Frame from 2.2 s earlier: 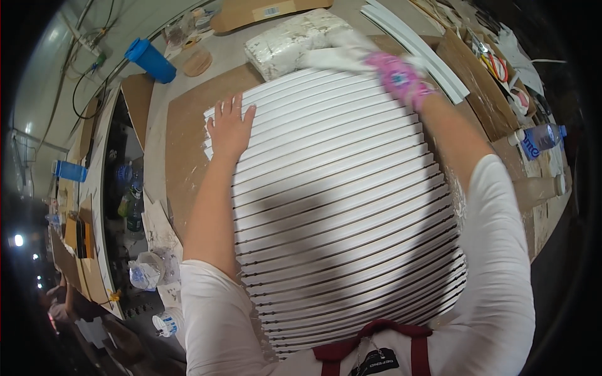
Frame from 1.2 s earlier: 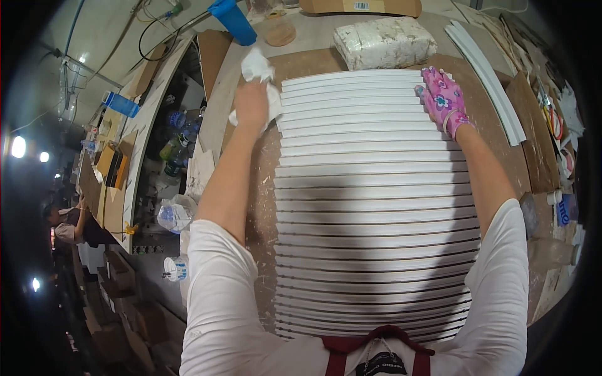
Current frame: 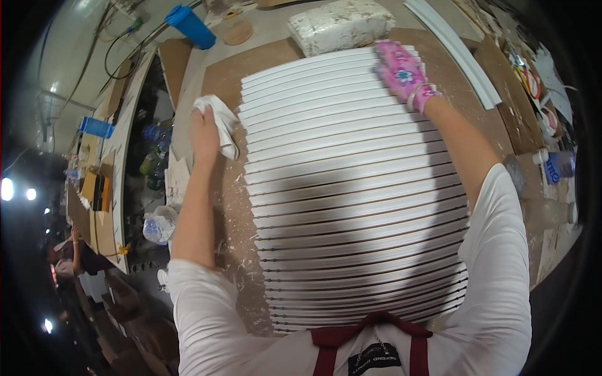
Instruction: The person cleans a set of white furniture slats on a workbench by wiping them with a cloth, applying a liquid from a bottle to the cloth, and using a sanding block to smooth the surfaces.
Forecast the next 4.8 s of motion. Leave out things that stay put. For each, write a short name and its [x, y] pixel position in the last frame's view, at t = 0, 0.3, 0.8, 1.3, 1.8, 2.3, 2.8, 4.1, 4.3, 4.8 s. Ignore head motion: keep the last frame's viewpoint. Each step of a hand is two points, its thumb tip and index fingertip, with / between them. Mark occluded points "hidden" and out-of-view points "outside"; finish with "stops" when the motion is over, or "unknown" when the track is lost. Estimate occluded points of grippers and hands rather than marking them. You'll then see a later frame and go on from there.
white cloth: [222, 122] [316, 108] [470, 119] [450, 153] [387, 241] [464, 235] [497, 250] [507, 263] stops
left hand: [218, 111]/[215, 110] [267, 92]/[256, 69] [276, 91]/[259, 71] [335, 196]/[325, 152] [348, 263]/[346, 224] [332, 325]/[327, 297] [333, 319]/[328, 294] [315, 313]/[301, 283] [311, 307]/[296, 277] [307, 313]/[306, 285]
right hand: [377, 67]/[376, 46] [308, 78]/[295, 59] [428, 98]/[435, 98] [449, 166]/[450, 158] [426, 245]/[423, 240] [468, 269]/[468, 256] [488, 268]/[491, 256] [402, 325]/[403, 317] [389, 317]/[394, 309] [387, 306]/[393, 300]

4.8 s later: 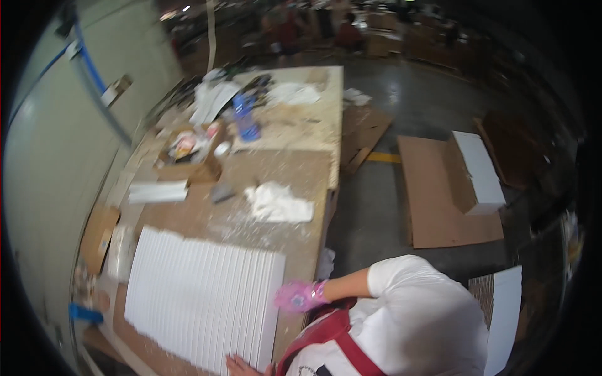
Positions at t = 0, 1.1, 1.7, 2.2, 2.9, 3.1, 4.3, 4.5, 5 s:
set of white slats: [202, 299] [198, 291] [206, 293] [221, 298] [222, 302] [222, 297] [223, 278] stops
left hand: [263, 363]/[235, 352] [134, 276]/[127, 277] [154, 270]/[151, 276] [170, 271]/[163, 273] [157, 339]/[165, 330] [155, 335]/[160, 327] [165, 329]/[150, 324] [165, 326]/[150, 321] [165, 321]/[150, 317]
right hand: [286, 310]/[284, 304] [300, 325]/[300, 323] [298, 325]/[291, 323] [290, 326]/[283, 326] [278, 243]/[271, 234] [284, 248]/[276, 240] stops

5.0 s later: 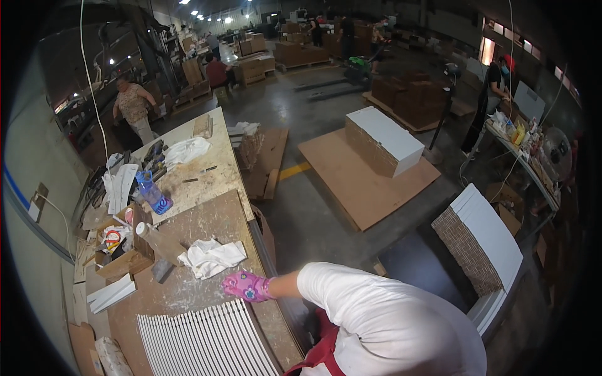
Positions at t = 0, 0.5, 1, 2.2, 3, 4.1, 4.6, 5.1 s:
set of white slats: [202, 345] [216, 363] [217, 372] [216, 370] [210, 370] [216, 371] [215, 368] [213, 363]
right hand: [233, 295]/[226, 291] [235, 290]/[229, 286] [238, 291]/[228, 290] [230, 301]/[217, 297] [229, 312]/[215, 306] [166, 304]/[170, 315] [178, 327]/[173, 313] [157, 318]/[159, 310]

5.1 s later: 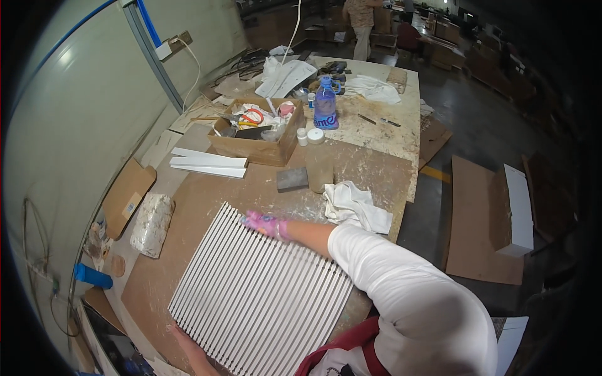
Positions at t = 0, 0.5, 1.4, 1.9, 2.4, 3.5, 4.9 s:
set of white slats: [256, 291] [258, 302] [251, 293] [241, 301] [216, 291] [228, 287] [220, 293]
white wrapped block: [152, 224] [152, 224] [152, 224] [152, 224] [152, 224] [155, 223] [146, 243]
left hand: [170, 326]/[177, 316] [180, 359]/[184, 351] [264, 357]/[274, 359] [185, 306]/[184, 311] [186, 235]/[178, 235] [143, 233]/[135, 233] [182, 306]/[173, 303]
right hand: [242, 221]/[246, 211] [233, 209]/[227, 191] [226, 214]/[231, 206] [310, 276]/[316, 264] [281, 346]/[276, 345] [187, 235]/[181, 220] [215, 226]/[215, 219]

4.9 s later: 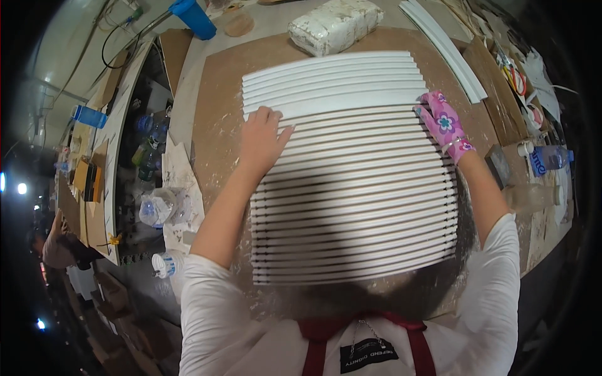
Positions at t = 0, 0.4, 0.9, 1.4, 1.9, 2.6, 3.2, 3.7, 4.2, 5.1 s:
white cloth: [498, 244] [498, 244] [498, 244] [498, 244] [498, 244] [498, 244] [498, 244] [498, 244] [498, 244] [501, 275]
set of white slats: [348, 164] [347, 169] [350, 173] [349, 182] [354, 186] [358, 204] [356, 228] [355, 230] [351, 224] [351, 224]
left hand: [289, 129]/[280, 116] [292, 123]/[280, 95] [272, 190]/[261, 171] [278, 185]/[261, 157] [258, 246]/[248, 232] [260, 238]/[243, 223] [275, 295]/[253, 280] [273, 289]/[248, 273] [308, 286]/[288, 257] [315, 306]/[304, 269]
right hand: [420, 110]/[422, 103] [419, 104]/[425, 81] [439, 162]/[446, 145] [437, 153]/[450, 129] [448, 216]/[454, 201] [455, 215]/[464, 188] [445, 262]/[452, 249] [443, 259]/[457, 239] [441, 263]/[453, 240] [504, 245]/[506, 235]

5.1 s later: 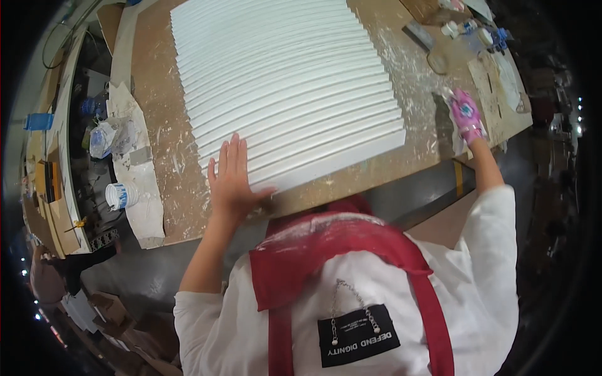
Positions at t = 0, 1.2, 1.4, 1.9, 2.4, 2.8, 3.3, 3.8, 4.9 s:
white cloth: [458, 127] [415, 106] stops
gray sanding block: [418, 36] hidden hidden hidden hidden hidden hidden [361, 52] [227, 137]
left hand: [268, 188]/[240, 139] [272, 191]/[238, 146] [278, 178]/[248, 128] [281, 158]/[249, 115] [275, 141]/[248, 102] unknown
right hand: [450, 101]/[447, 92] [393, 22]/[386, 5] [419, 40]/[419, 27] unknown

